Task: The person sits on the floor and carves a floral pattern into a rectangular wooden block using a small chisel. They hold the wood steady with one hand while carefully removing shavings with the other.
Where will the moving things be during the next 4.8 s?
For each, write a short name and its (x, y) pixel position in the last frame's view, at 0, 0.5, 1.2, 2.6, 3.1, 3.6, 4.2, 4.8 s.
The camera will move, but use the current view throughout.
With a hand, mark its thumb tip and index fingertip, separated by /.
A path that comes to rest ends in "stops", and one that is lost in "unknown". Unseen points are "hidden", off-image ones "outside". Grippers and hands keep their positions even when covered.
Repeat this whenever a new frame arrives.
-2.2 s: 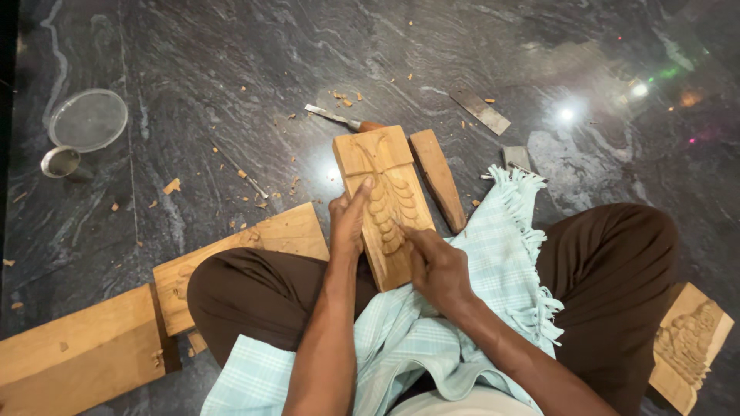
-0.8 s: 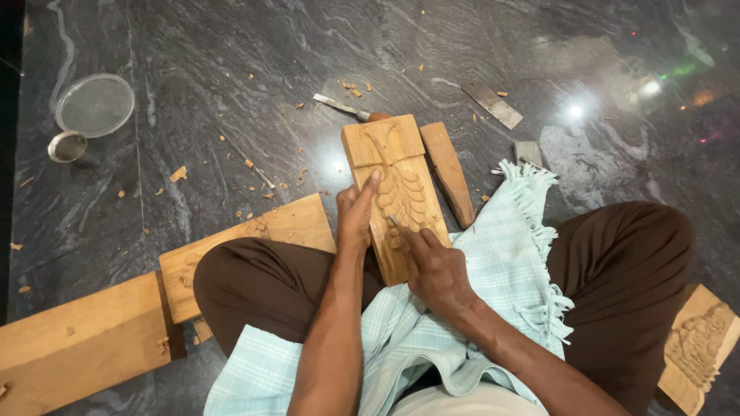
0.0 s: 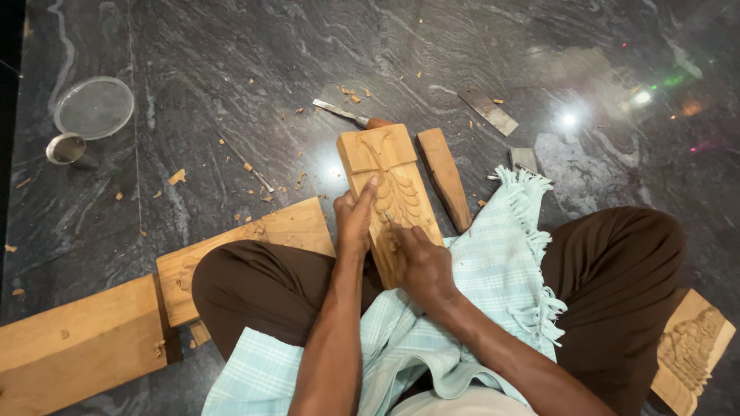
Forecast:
small thin metal chisel: (391, 222) (390, 226) (390, 223) (391, 217) (408, 205) (399, 217) stops
right hand: (402, 247)/(393, 224) (404, 251)/(395, 228) (403, 250)/(393, 230) (404, 241)/(394, 222) (424, 223)/(414, 209) (421, 247)/(407, 222) (411, 244)/(403, 222) (418, 245)/(407, 227)

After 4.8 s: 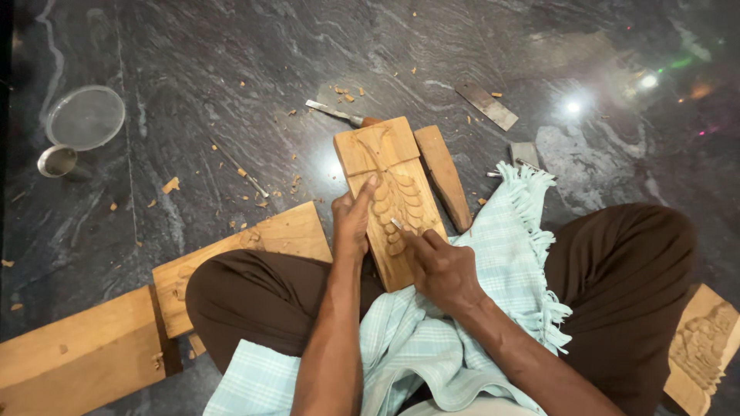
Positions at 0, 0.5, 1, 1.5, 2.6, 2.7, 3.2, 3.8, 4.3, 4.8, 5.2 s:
right hand: (416, 251)/(404, 233) (419, 251)/(406, 230) (413, 249)/(402, 228) (410, 237)/(402, 223) (413, 238)/(409, 226) (414, 239)/(409, 225) (414, 240)/(408, 225) (420, 235)/(411, 221) (416, 244)/(410, 228) (417, 242)/(410, 226) (422, 253)/(410, 232)

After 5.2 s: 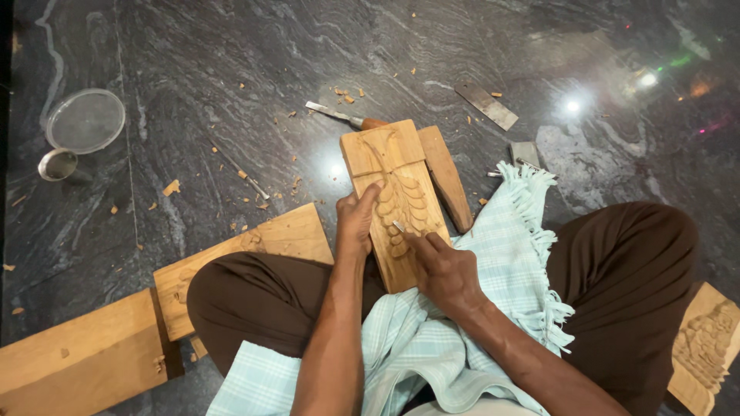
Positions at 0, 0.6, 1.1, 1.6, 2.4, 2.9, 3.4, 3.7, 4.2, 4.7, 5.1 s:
small thin metal chisel: (399, 228) (398, 223) (393, 227) (390, 227) (390, 232) (391, 226) (389, 234) (389, 230) (394, 232) (422, 217) (409, 219)
right hand: (421, 255)/(408, 234) (410, 247)/(401, 225) (410, 252)/(401, 232) (401, 251)/(395, 228) (403, 252)/(396, 234) (406, 250)/(397, 231) (403, 256)/(395, 237) (403, 248)/(392, 230) (408, 253)/(397, 233) (438, 242)/(429, 225) (428, 244)/(421, 228)

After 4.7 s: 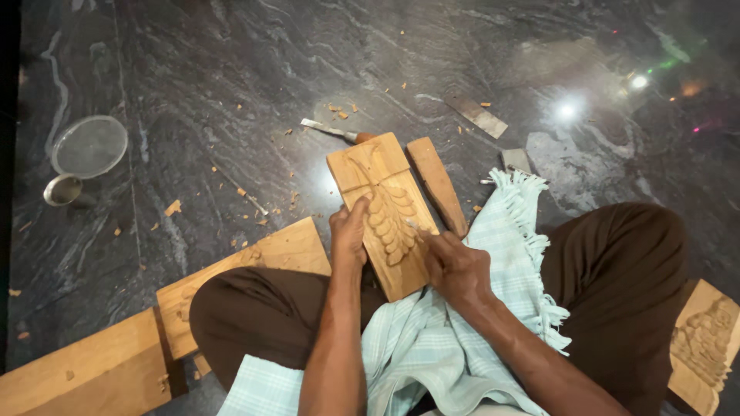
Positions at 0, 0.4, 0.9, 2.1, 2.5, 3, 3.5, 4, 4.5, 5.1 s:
left hand: (367, 198)/(369, 196) (369, 198)/(374, 195) (370, 198)/(373, 194) (376, 198)/(380, 195) (377, 197)/(381, 195) (380, 200)/(384, 204) (377, 199)/(380, 203) (382, 199)/(386, 199) stops
right hand: (431, 250)/(421, 234) (422, 253)/(413, 237) (419, 251)/(412, 232) (432, 243)/(423, 230) (425, 246)/(415, 229) (431, 234)/(417, 223) (430, 237)/(420, 224) (430, 224)/(420, 221) (441, 235)/(427, 227) (430, 232)/(420, 223)

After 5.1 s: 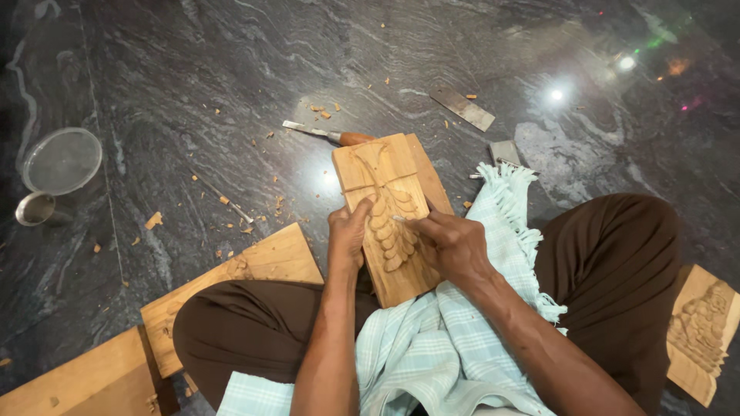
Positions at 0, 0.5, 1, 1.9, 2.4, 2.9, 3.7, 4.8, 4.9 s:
rectangular wooden block with floral carving: (387, 218) (388, 219) (387, 217) (387, 218) (390, 218) (386, 218) (386, 215) (374, 208) (373, 210)
small thin metal chisel: (400, 220) (399, 220) (400, 224) (400, 221) (399, 216) (397, 228) (394, 230) (375, 231) (374, 232)
left hand: (372, 199)/(375, 196) (371, 198)/(377, 197) (371, 199)/(375, 197) (370, 197)/(374, 194) (371, 197)/(376, 198) (370, 197)/(374, 194) (368, 196)/(372, 193) (351, 192)/(356, 197) (350, 194)/(355, 195)
right hand: (422, 231)/(410, 222) (427, 232)/(415, 227) (424, 238)/(413, 229) (420, 236)/(410, 225) (422, 221)/(409, 215) (419, 247)/(408, 233) (414, 249)/(401, 231) (396, 250)/(384, 230) (391, 256)/(381, 233)

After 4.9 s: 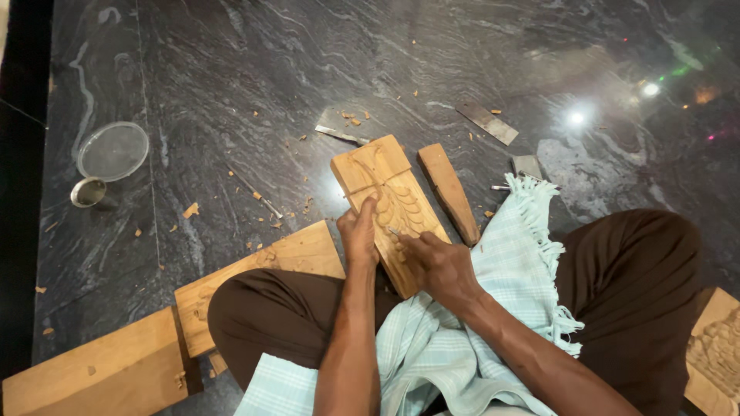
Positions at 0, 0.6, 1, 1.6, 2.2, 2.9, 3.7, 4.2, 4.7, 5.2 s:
small thin metal chisel: (395, 233) (416, 210) (393, 227) (404, 202) (401, 202) (401, 211) (399, 207) (396, 212) (414, 207) (432, 202)
left hand: (372, 197)/(377, 200) (370, 197)/(374, 194) (370, 197)/(373, 194) (369, 193)/(376, 196) (371, 194)/(378, 194) (372, 194)/(376, 194) (365, 198)/(371, 198) (366, 198)/(371, 197) (361, 199)/(365, 200) (355, 199)/(360, 195)
right hand: (410, 257)/(402, 235) (422, 228)/(414, 216) (416, 251)/(404, 233) (422, 221)/(411, 205) (423, 222)/(409, 203) (424, 236)/(406, 216) (419, 226)/(406, 209) (413, 228)/(401, 215) (401, 250)/(391, 240) (441, 219)/(434, 205)

